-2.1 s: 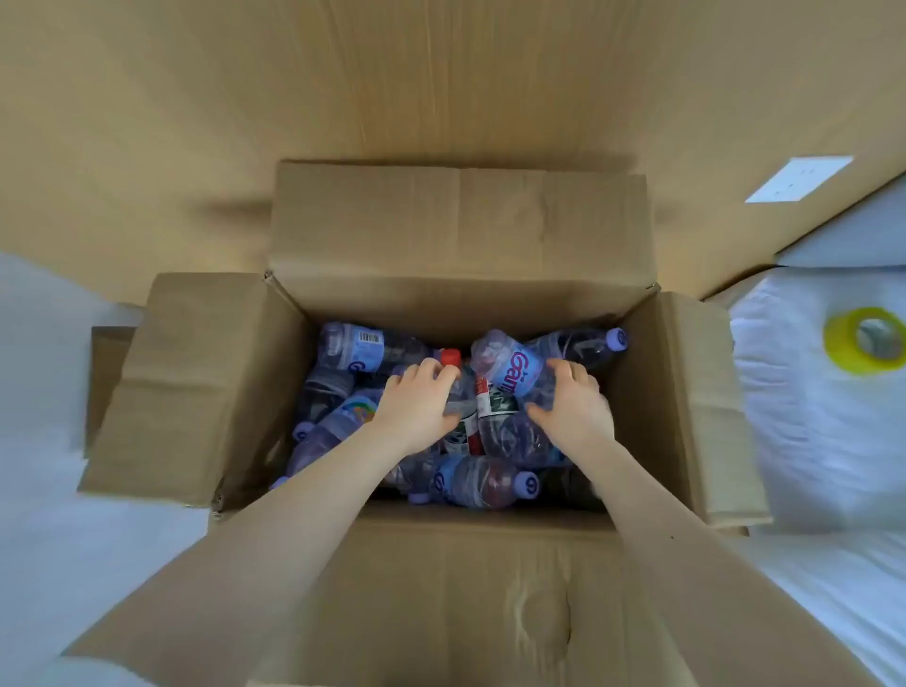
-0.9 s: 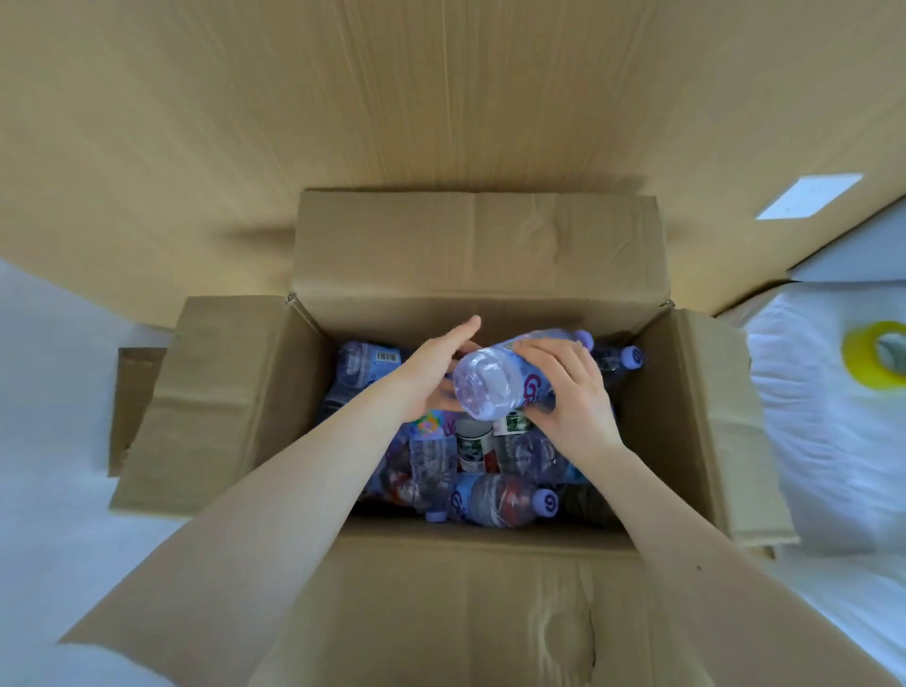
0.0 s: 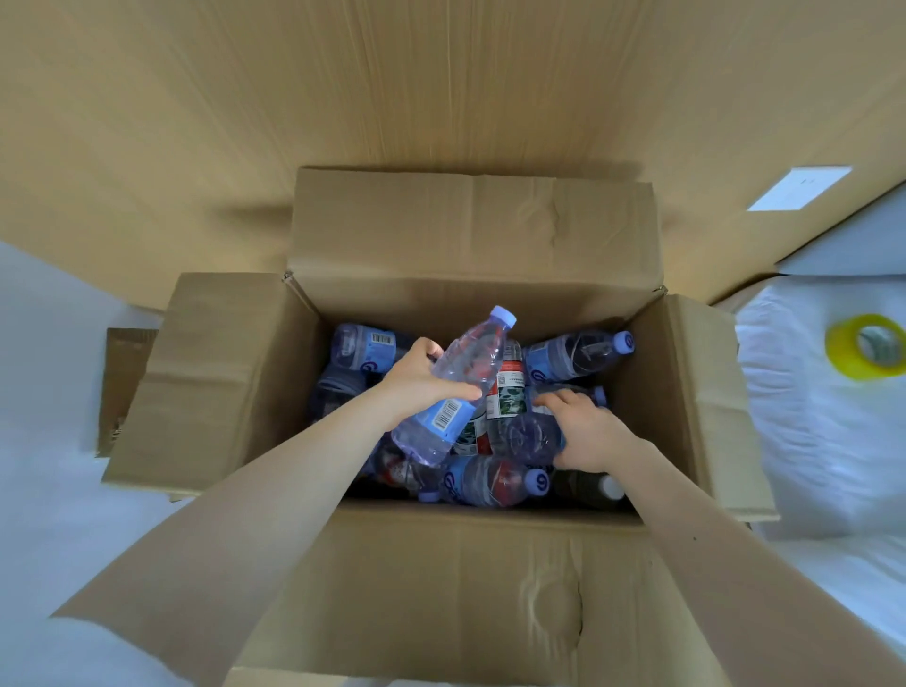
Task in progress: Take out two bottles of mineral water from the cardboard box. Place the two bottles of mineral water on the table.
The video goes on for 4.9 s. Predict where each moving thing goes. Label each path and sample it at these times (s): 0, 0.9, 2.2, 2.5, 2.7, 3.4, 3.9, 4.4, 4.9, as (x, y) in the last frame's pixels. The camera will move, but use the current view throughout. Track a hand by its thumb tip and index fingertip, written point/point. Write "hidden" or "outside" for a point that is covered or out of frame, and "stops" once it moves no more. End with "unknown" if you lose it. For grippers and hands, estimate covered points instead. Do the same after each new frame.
clear water bottle with blue label and purple cap: (453, 392) (444, 383) (768, 600) outside outside hidden hidden hidden hidden
clear water bottle with colorful blue label and purple cap: (546, 424) (552, 415) outside hidden hidden hidden hidden hidden hidden
left hand: (480, 390)/(447, 362) (474, 384)/(446, 367) (829, 605)/(796, 583) outside outside unknown
right hand: (551, 459)/(535, 394) (551, 448)/(559, 376) outside outside unknown

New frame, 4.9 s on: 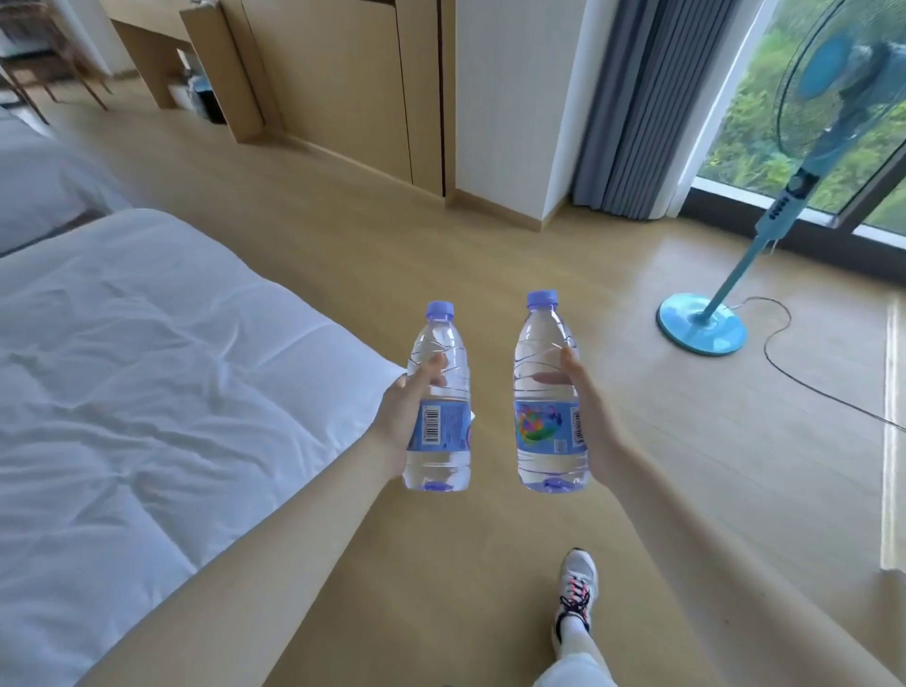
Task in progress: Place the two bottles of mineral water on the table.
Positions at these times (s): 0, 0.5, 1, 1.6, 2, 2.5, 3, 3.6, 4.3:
clear water bottle with blue label and purple cap: (439, 401) (549, 256) (517, 220) (463, 146) (431, 124) (399, 93) (365, 84) (292, 67) (248, 45)
clear water bottle with colorful blue label and purple cap: (549, 397) (623, 245) (570, 201) (510, 123) (468, 96) (432, 72) (393, 64) (319, 49) (270, 28)
left hand: (449, 356)/(456, 382) (565, 216)/(550, 250) (513, 192)/(523, 213) (459, 119)/(468, 139) (426, 101)/(433, 118) (394, 68)/(397, 93) (359, 63)/(362, 81) (283, 46)/(292, 67) (241, 24)/(247, 47)
right hand: (554, 348)/(528, 381) (631, 206)/(604, 238) (574, 167)/(555, 201) (511, 88)/(498, 129) (468, 69)/(456, 102) (431, 49)/(422, 77) (390, 41)/(383, 69) (314, 27)/(312, 54) (263, 5)/(265, 36)

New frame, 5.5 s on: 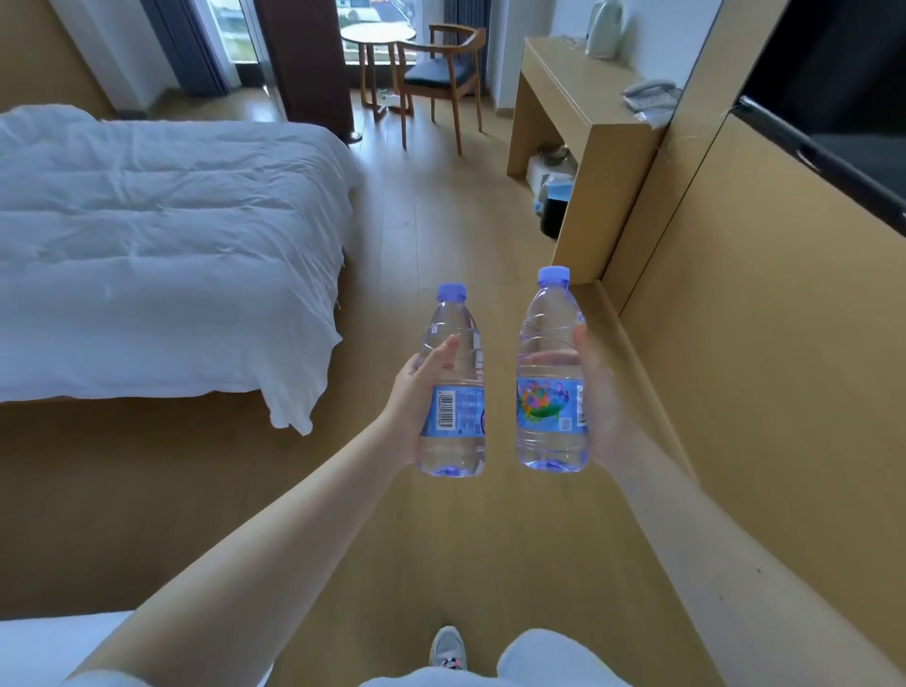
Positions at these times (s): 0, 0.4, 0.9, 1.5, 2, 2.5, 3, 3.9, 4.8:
clear water bottle with blue label and purple cap: (452, 385) (431, 318) (461, 204) (440, 159) (410, 110) (422, 94) (460, 55) (481, 19) (528, 12)
clear water bottle with colorful blue label and purple cap: (552, 374) (511, 303) (518, 200) (492, 160) (453, 113) (459, 97) (492, 64) (506, 29) (550, 24)
left hand: (458, 346)/(461, 366) (433, 285)/(437, 311) (464, 182)/(460, 215) (442, 144)/(444, 175) (413, 98)/(418, 129) (425, 87)/(426, 109) (463, 49)/(461, 72) (487, 17)/(488, 35) (533, 12)/(532, 23)
right hand: (570, 330)/(532, 363) (522, 258)/(495, 297) (528, 160)/(505, 204) (498, 129)/(484, 168) (458, 86)/(449, 126) (463, 73)/(456, 109) (497, 40)/(487, 74) (512, 11)/(507, 42) (559, 12)/(549, 31)

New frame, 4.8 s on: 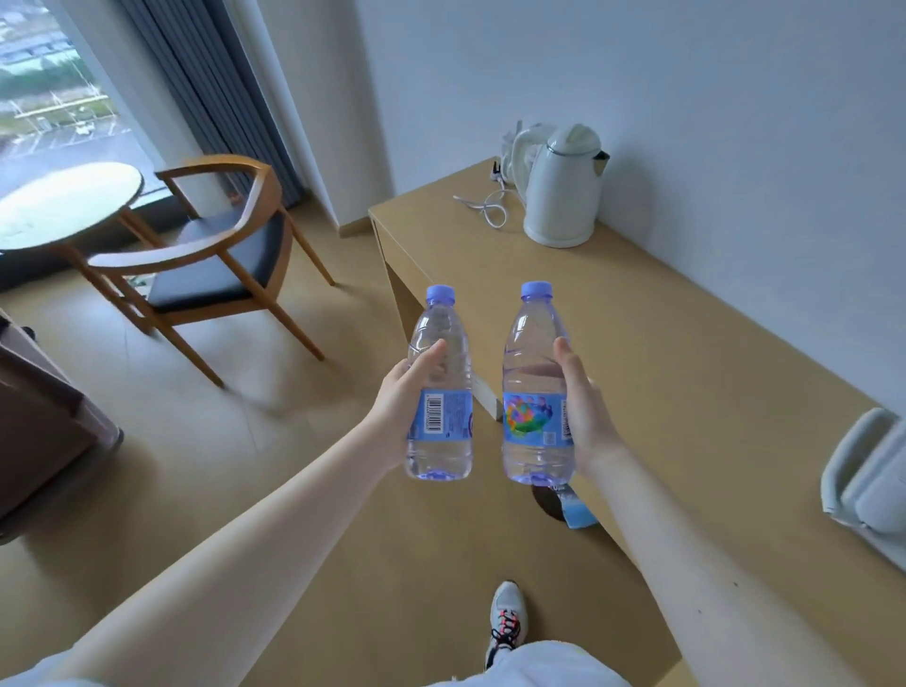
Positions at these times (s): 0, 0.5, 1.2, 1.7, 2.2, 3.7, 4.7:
clear water bottle with blue label and purple cap: (439, 388) (579, 287) (672, 208) (787, 247) (839, 277) (808, 293) hidden
clear water bottle with colorful blue label and purple cap: (538, 390) (668, 312) (731, 242) (847, 275) (904, 321) (877, 337) hidden
left hand: (445, 347)/(452, 369) (591, 256)/(579, 285) (701, 214)/(680, 226) (792, 282)/(781, 263) (824, 320)/(830, 293) (798, 435)/(819, 421) outside
right hand: (550, 341)/(521, 373) (649, 286)/(654, 297) (719, 261)/(755, 273) (816, 295)/(867, 312) (850, 343)/outside (865, 493)/outside outside

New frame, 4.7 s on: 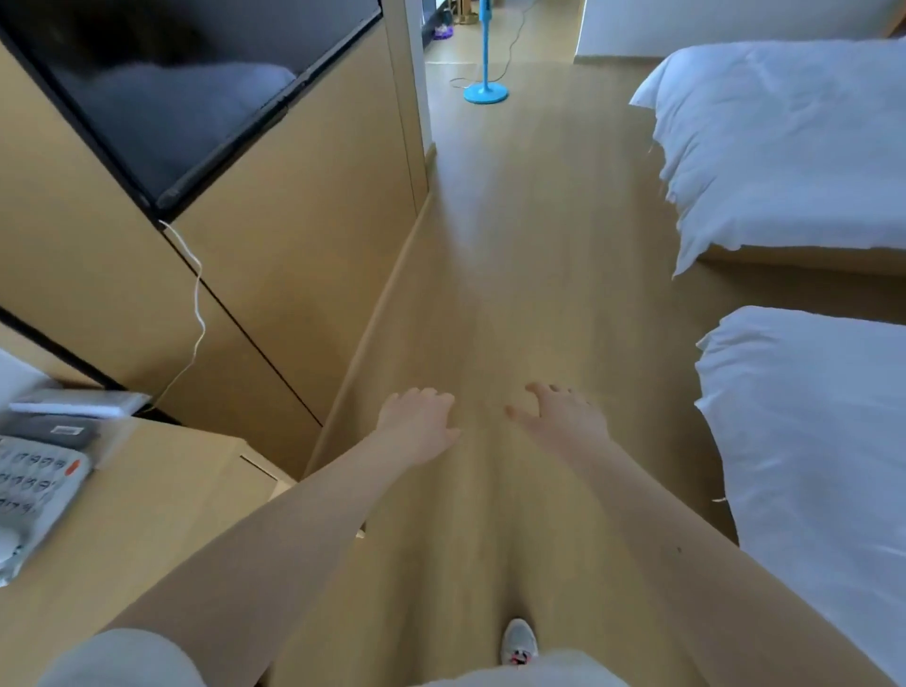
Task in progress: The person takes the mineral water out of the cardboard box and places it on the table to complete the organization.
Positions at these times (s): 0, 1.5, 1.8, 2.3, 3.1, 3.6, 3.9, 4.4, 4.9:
left hand: (466, 423)/(449, 405) (580, 206)/(570, 209) (580, 165)/(567, 170) (601, 115)/(590, 121) (582, 64)/(576, 70) (581, 49)/(576, 54) (588, 28)/(582, 34) (598, 12)/(592, 17) (595, 2)/(591, 7)
right hand: (503, 402)/(525, 384) (614, 188)/(621, 195) (610, 154)/(616, 163) (623, 111)/(627, 121) (597, 53)/(603, 62) (600, 38)/(606, 45) (607, 16)/(611, 24) (617, 8)/(620, 15) outside

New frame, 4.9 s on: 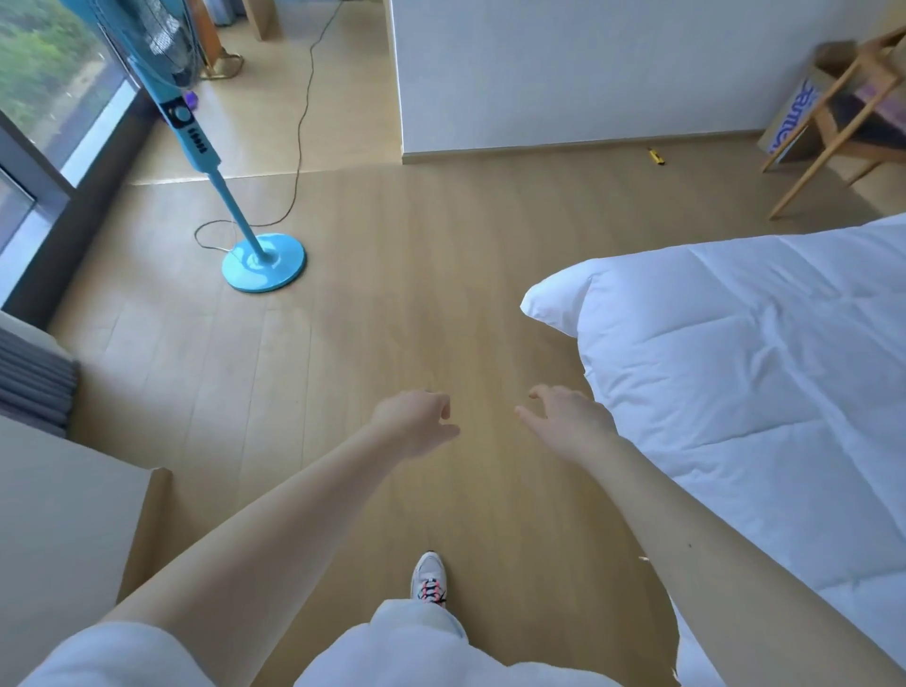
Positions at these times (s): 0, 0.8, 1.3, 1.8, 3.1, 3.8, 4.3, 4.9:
left hand: (453, 426)/(441, 416) (455, 249)/(445, 248) (493, 177)/(483, 179) (490, 107)/(485, 111) (586, 32)/(583, 38) (689, 26)/(688, 32) (734, 30)/(733, 37) (816, 27)/(810, 32)
right hand: (518, 403)/(529, 390) (496, 232)/(505, 232) (521, 173)/(526, 179) (517, 112)/(523, 117) (606, 34)/(614, 45) (703, 31)/(711, 45) (750, 32)/(757, 46) (840, 30)/(842, 43)

